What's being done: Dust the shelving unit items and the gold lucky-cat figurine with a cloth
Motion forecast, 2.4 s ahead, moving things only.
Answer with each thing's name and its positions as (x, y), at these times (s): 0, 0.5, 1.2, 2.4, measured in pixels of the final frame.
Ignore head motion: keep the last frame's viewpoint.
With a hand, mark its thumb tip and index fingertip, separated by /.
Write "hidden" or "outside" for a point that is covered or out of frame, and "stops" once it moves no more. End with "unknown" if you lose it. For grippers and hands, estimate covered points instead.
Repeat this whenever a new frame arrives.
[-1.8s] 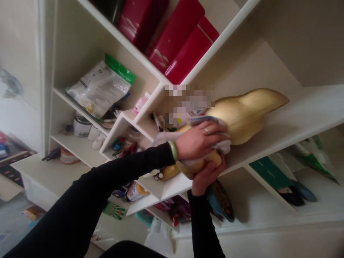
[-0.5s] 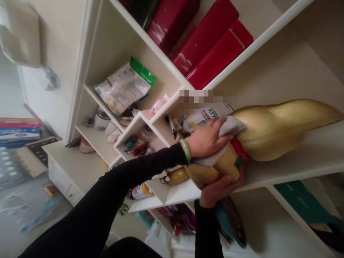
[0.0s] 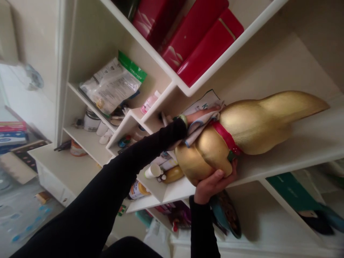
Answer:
grey cloth: (202, 125) (199, 138) (193, 160) (186, 150)
right hand: (221, 170)/(232, 161) (221, 171)/(231, 162) (220, 170)/(230, 161) (228, 163)/(222, 152)

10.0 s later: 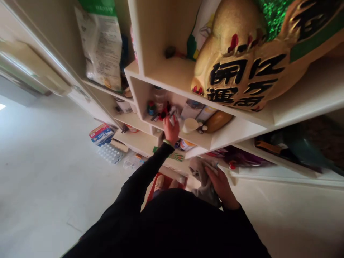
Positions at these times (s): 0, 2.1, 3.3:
grey cloth: (203, 179) (204, 148) (193, 171)
red and white packet: (172, 117) (198, 133) (196, 136)
small white bottle: hidden (177, 126) (170, 125)
left hand: (177, 122)/(173, 116) (180, 129)/(176, 122) (176, 126)/(169, 119)
right hand: (204, 166)/(203, 163) (204, 141)/(204, 138) (192, 154)/(189, 153)

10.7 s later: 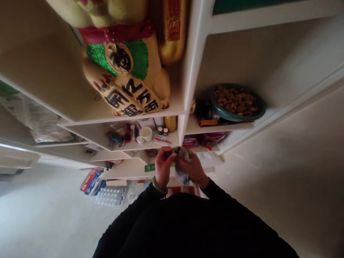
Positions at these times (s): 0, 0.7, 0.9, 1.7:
grey cloth: (183, 163) (208, 176) stops
small dark pen-like tool: (172, 151) (206, 123) (208, 113) hidden
left hand: (176, 152)/(171, 150) (205, 126)/(209, 119) (204, 118)/(208, 109) (205, 112)/(204, 108)
right hand: (177, 158)/(178, 153) (209, 163)/(208, 163) (212, 162)/(210, 163) (212, 161)/(210, 161)

